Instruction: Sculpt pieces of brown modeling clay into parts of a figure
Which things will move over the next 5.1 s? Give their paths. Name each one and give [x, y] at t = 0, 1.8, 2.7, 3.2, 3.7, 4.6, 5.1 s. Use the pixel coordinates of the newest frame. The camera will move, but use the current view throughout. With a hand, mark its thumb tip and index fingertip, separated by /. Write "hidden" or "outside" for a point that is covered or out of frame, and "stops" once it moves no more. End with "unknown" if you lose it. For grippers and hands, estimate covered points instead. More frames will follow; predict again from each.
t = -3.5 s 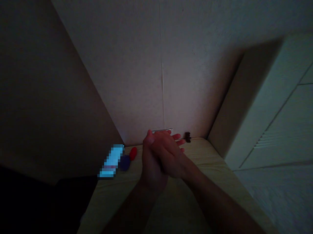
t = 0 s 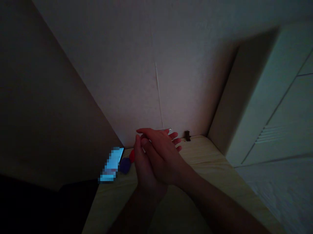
right hand: [143, 140]/[136, 132] [143, 135]/[141, 125] [130, 155]/[129, 132] [129, 157]/[131, 125] [157, 125]/[145, 123] [156, 133]/[144, 130] [131, 156]/[129, 127]

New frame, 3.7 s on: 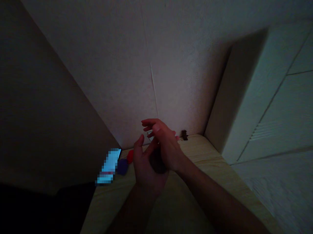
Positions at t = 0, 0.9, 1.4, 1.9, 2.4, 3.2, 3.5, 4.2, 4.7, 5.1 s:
round brown clay lump: [158, 161] [152, 158] [152, 162] [152, 166] [141, 154] [152, 138] [163, 168] [169, 190] [170, 191] [170, 192]
right hand: [153, 125]/[141, 123] [152, 133]/[140, 130] [127, 157]/[124, 128] [141, 143]/[130, 127] [140, 162]/[138, 141] [149, 147]/[151, 128] [165, 182]/[163, 159] [171, 216]/[162, 174] [165, 215]/[163, 183] [164, 216]/[159, 186]

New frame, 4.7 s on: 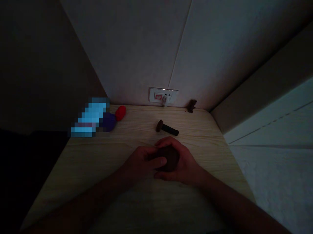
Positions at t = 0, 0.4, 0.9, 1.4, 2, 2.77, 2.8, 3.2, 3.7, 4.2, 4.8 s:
round brown clay lump: [167, 159] [167, 160] [164, 163] [165, 164] [164, 162] [165, 165] [165, 165] [166, 163] [167, 161] [167, 162] [164, 164]
left hand: [168, 160]/[167, 160] [168, 163]/[168, 161] [167, 165]/[164, 165] [169, 165]/[166, 167] [168, 159]/[167, 159] [169, 170]/[168, 165] [170, 170]/[167, 166] [169, 168]/[167, 163] [169, 167]/[165, 167] stops
right hand: [157, 181]/[159, 150] [155, 181]/[154, 151] [155, 188]/[152, 153] [153, 180]/[151, 155] [153, 177]/[151, 150] [154, 189]/[151, 159] [153, 187]/[152, 158] [156, 189]/[152, 153] [156, 185]/[154, 152] [158, 187]/[154, 155] [155, 191]/[149, 151]

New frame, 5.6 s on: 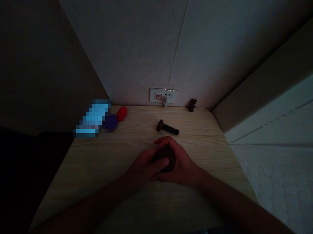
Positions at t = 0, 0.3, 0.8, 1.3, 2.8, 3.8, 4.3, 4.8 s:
left hand: [169, 161]/[169, 159] [169, 167]/[167, 167] [170, 168]/[168, 168] [169, 163]/[169, 165] [170, 164]/[168, 160] [170, 165]/[167, 163] [170, 163]/[168, 159] [169, 169]/[168, 164]
right hand: [154, 183]/[159, 147] [156, 193]/[149, 150] [153, 195]/[150, 151] [151, 194]/[149, 153] [157, 190]/[155, 152] [156, 184]/[159, 153] [156, 174]/[154, 148] [159, 197]/[154, 153]

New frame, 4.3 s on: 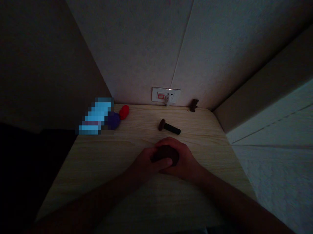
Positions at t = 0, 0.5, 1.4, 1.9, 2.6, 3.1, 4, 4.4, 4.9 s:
round brown clay lump: [167, 156] [167, 160] [169, 157] [170, 158] [169, 157] [169, 157] [170, 159] [170, 162] [172, 156]
left hand: [172, 161]/[169, 158] [171, 167]/[169, 162] [171, 161]/[169, 161] [169, 158]/[166, 163] [169, 157]/[166, 161] [169, 159]/[164, 164] [170, 162]/[168, 162] [171, 165]/[169, 164] [171, 162]/[171, 158]
right hand: [157, 173]/[157, 147] [161, 194]/[157, 152] [158, 174]/[157, 152] [159, 174]/[158, 151] [158, 173]/[158, 151] [159, 180]/[160, 153] [162, 183]/[157, 152] [167, 197]/[156, 157] [163, 181]/[162, 150]

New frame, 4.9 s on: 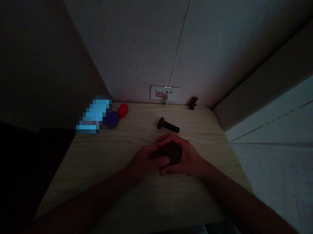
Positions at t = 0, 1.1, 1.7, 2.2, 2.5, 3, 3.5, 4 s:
round brown clay lump: [170, 153] [167, 155] [167, 156] [165, 157] [165, 158] [167, 156] [166, 156] [167, 159]
left hand: [170, 160]/[170, 156] [168, 151]/[169, 149] [169, 151]/[171, 151] [164, 148]/[166, 152] [167, 149]/[167, 154] [170, 152]/[170, 152] [172, 157]/[171, 154] [171, 161]/[169, 160]
right hand: [162, 179]/[160, 147] [156, 178]/[154, 142] [156, 176]/[157, 150] [154, 175]/[153, 144] [152, 175]/[154, 148] [154, 173]/[157, 148] [155, 176]/[161, 150] [155, 185]/[153, 155]

